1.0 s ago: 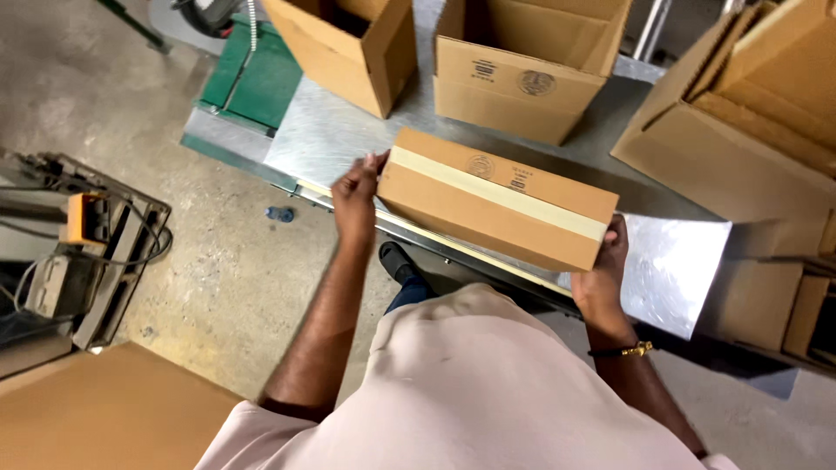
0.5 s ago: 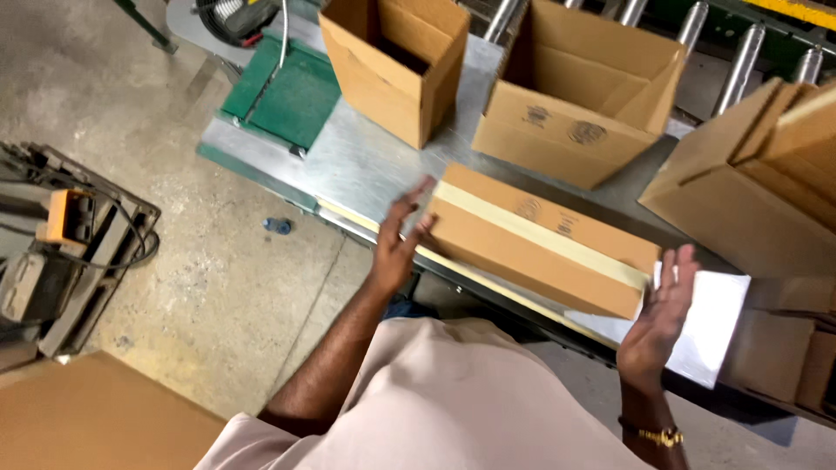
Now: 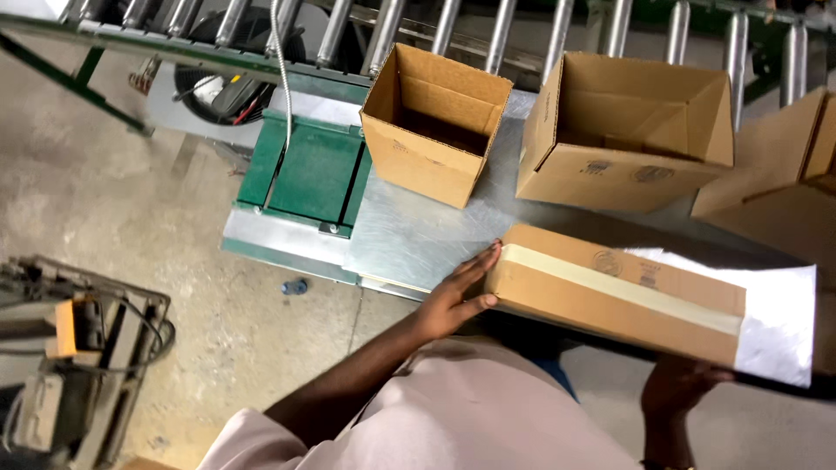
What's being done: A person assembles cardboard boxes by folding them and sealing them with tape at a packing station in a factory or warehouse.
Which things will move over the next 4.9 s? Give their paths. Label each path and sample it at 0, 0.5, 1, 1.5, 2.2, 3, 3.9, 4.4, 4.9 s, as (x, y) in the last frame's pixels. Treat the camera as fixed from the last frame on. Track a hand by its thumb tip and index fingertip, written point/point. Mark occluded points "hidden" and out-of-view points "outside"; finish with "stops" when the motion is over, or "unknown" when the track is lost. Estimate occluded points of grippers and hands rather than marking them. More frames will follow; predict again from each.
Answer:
tape-sealed narrow cardboard box: (617, 295) (592, 292) (602, 295) (609, 292) (607, 287) (807, 45) (675, 37) (670, 65) (683, 98)
small open cardboard box: (431, 124) (427, 135) (674, 42) (700, 14) (604, 135) (599, 178) stops
left hand: (491, 296)/(494, 251) (400, 176)/(401, 160) (611, 135)/(568, 131) (652, 115)/(642, 102) (571, 176)/(576, 168) (665, 172)/outside (598, 170)/(590, 106) (625, 150)/outside (650, 134)/(663, 53)
right hand: (703, 365)/(707, 330) (637, 347)/(671, 273) (607, 349)/(639, 263) (608, 341)/(640, 266) (604, 334)/(634, 263) (741, 139)/(791, 96) (644, 164)/(663, 111) (631, 182)/(664, 106) (688, 167)/(679, 90)

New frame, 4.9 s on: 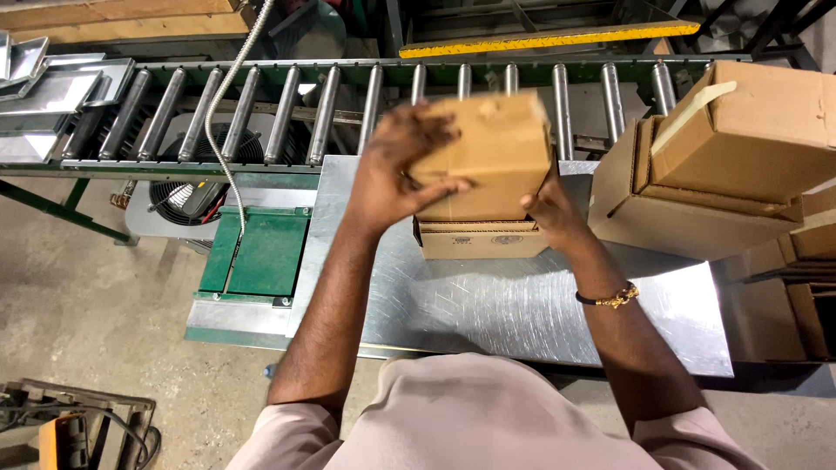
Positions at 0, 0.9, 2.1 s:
tape-sealed narrow cardboard box: (481, 157) (464, 163) (493, 231)
left hand: (466, 185)/(454, 130) (471, 190)/(462, 148) outside/(442, 452)
right hand: (516, 202)/(513, 145) (457, 168)/(490, 129) outside/(632, 453)

